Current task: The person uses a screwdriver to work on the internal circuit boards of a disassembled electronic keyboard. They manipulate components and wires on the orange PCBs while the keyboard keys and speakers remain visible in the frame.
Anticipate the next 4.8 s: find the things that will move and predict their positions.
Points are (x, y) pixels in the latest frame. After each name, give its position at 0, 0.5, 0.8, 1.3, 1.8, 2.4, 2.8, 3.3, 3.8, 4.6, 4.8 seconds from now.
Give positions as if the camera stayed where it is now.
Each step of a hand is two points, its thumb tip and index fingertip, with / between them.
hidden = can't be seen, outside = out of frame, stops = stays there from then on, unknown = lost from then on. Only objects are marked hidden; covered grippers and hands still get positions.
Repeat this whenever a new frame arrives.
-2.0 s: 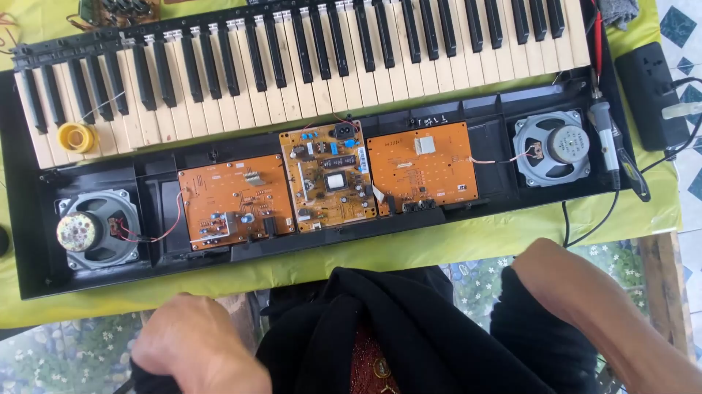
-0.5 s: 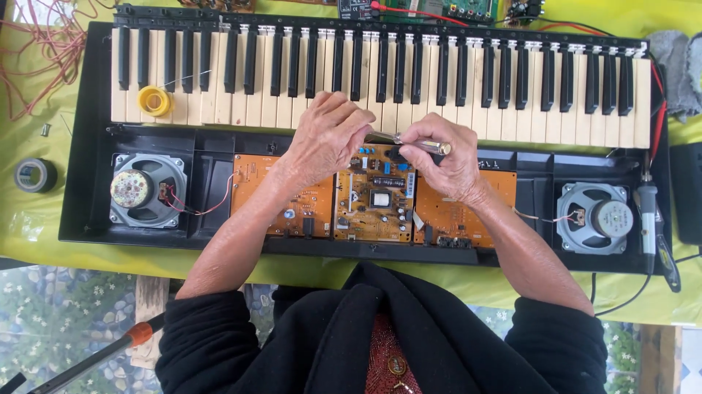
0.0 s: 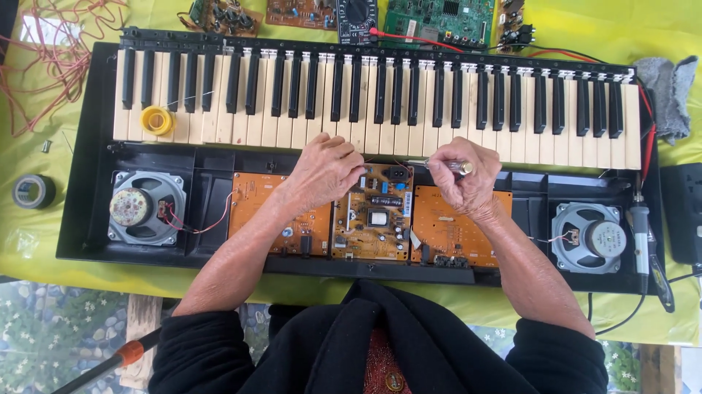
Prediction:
slim metal tester screwdriver with clear handle: (441, 165) (441, 168) (441, 163) (445, 159) (438, 151) (532, 221) (612, 341) (575, 304) (521, 282) (410, 291) (389, 298)
left hand: (361, 166)/(356, 168) (356, 166)/(354, 169) (351, 167)/(351, 171) (354, 167)/(353, 172) (327, 166)/(327, 166) (348, 359)/(385, 342) (308, 341)/(333, 320) (318, 326)/(312, 326) (317, 317)/(309, 326) (320, 325)/(320, 319) (322, 320)/(329, 301)
right hand: (433, 155)/(434, 157) (424, 160)/(427, 163) (427, 155)/(431, 160) (440, 145)/(441, 154) (428, 156)/(437, 149) (541, 215)/(547, 221) (642, 361)/(639, 348) (623, 323)/(611, 310) (550, 294)/(544, 281) (410, 297)/(412, 290) (391, 312)/(393, 301)

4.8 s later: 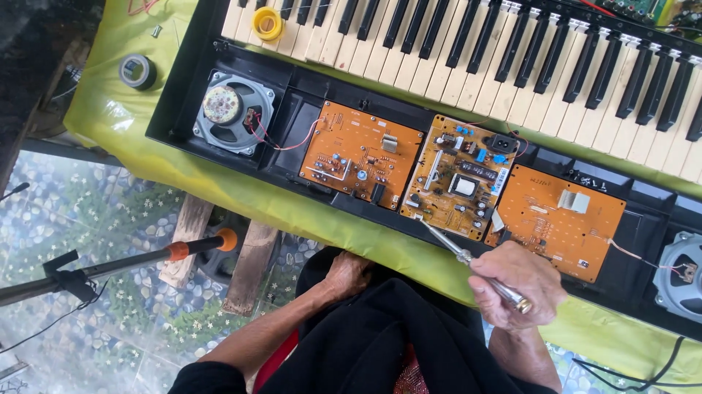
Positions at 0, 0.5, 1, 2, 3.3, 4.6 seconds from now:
slim metal tester screwdriver with clear handle: (476, 266) (473, 267) outside (626, 189) (616, 228) (634, 241)
left hand: (364, 275)/(375, 259) (360, 275)/(373, 266) (427, 277)/(446, 268) (554, 162)/(559, 163) (634, 182)/(629, 191) (558, 200)/(562, 207)
right hand: (475, 280)/(479, 270) (466, 283)/(473, 270) outside (607, 187)/(614, 195) (616, 190)/(620, 200) (580, 208)/(581, 214)

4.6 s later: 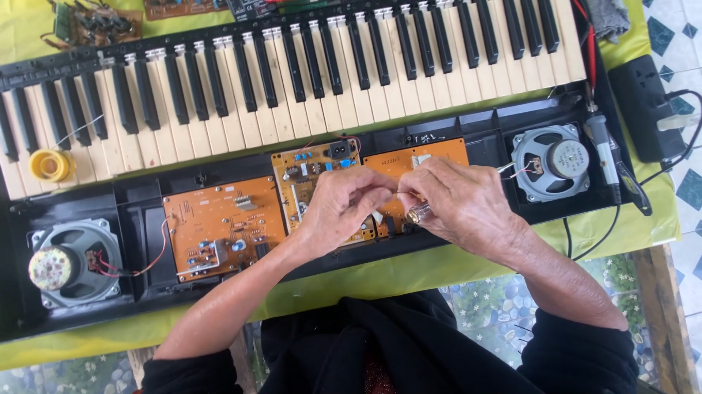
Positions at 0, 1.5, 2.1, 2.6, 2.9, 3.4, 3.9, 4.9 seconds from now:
slim metal tester screwdriver with clear handle: (455, 194) (436, 188) (437, 190) (436, 187) (429, 200) (397, 201) (406, 201) (333, 243)
left hand: (387, 191)/(395, 195) (339, 241)/(342, 230) (363, 249)/(364, 239) (379, 267)/(382, 240) (380, 261)/(379, 244) (370, 246)/(369, 241) (359, 228)/(365, 221) (361, 232)/(369, 229)
right hand: (407, 187)/(409, 194) (402, 194)/(404, 195) (402, 200)/(403, 193) (399, 201)/(400, 187) (398, 227)/(394, 218) (379, 235)/(383, 224) (371, 215)/(357, 213) (368, 238)/(351, 225)

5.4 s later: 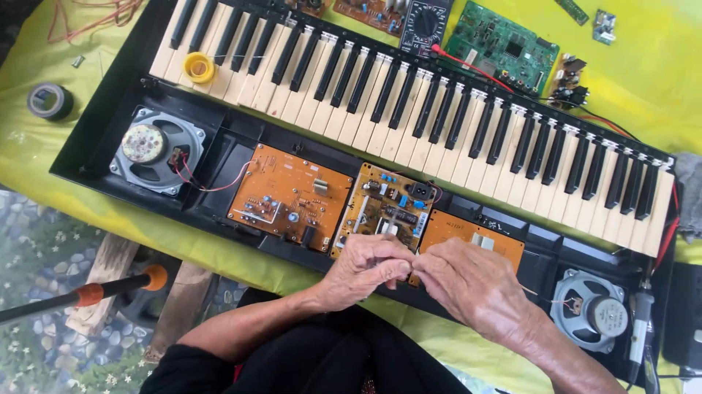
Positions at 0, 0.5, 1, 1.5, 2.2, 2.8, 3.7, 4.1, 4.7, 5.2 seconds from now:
slim metal tester screwdriver with clear handle: (385, 243) (356, 237) (368, 251) (365, 252) (364, 252) (360, 255) (360, 258) (362, 256) (359, 259) (366, 246)
left hand: (406, 265)/(418, 263) (382, 257)/(392, 255) (385, 277)/(397, 270) (383, 275)/(392, 271) (383, 276)/(392, 272) (379, 281)/(386, 275) (379, 280)/(388, 280) (381, 279)/(390, 280) (377, 281)/(388, 277) (371, 269)/(386, 255)
right hand: (418, 271)/(420, 258) (416, 269)/(424, 270) (422, 270)/(430, 278) (408, 269)/(423, 279) (419, 266)/(420, 278) (412, 284)/(424, 285) (410, 280)/(415, 261) (410, 282)/(413, 258) (410, 279)/(421, 262) (427, 269)/(438, 272)

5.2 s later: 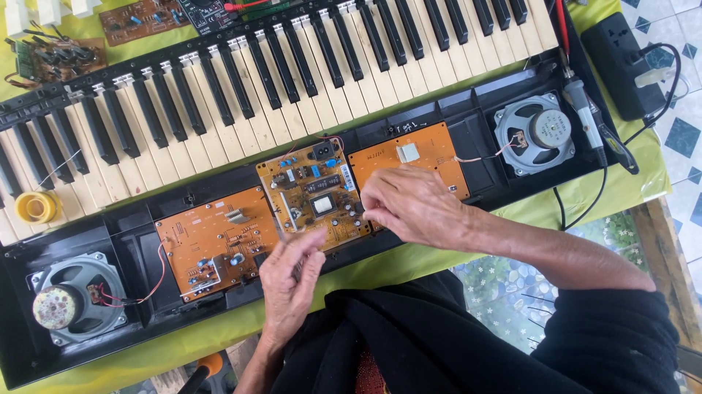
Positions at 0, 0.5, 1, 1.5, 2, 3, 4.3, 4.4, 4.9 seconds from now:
slim metal tester screwdriver with clear handle: (298, 239) (338, 222) (406, 233) (404, 228) (402, 230) (391, 233) (391, 233) (390, 233) hidden
left hand: (318, 253)/(320, 232) (315, 214)/(338, 165) (359, 254)/(358, 229) (367, 258)/(367, 232) stops
right hand: (365, 214)/(375, 209) (369, 248)/(345, 250) (403, 244)/(399, 229) (402, 237)/(397, 225) (400, 240)/(396, 227) (383, 240)/(384, 231) (388, 240)/(389, 235) (390, 239)/(386, 232) (388, 237)/(380, 230)

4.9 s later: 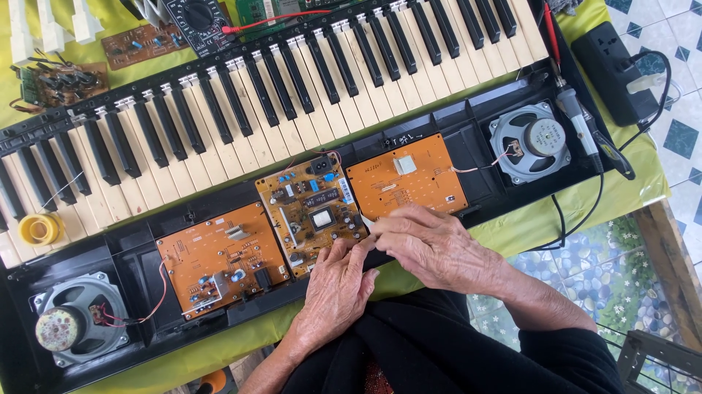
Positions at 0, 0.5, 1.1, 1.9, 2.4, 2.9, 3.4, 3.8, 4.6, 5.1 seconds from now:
slim metal tester screwdriver with clear handle: hidden hidden hidden (391, 263) (398, 265) (401, 264) (410, 251) (405, 265) (395, 252) (403, 254)
left hand: (372, 273)/(371, 240) (373, 273)/(372, 240) (379, 268)/(370, 244) (379, 274)/(374, 241) (381, 274)/(373, 245) (380, 272)/(374, 248) (394, 251)/(384, 243) (394, 242)/(392, 240) (392, 247)/(384, 244) (391, 242)/(385, 247)
right hand: (388, 249)/(380, 243) (389, 249)/(381, 249) (376, 255)/(376, 256) (382, 268)/(384, 254) (387, 271)/(386, 256) (395, 267)/(383, 256) (383, 253)/(398, 243) (394, 269)/(380, 256) (385, 263)/(388, 247) (387, 269)/(386, 252)

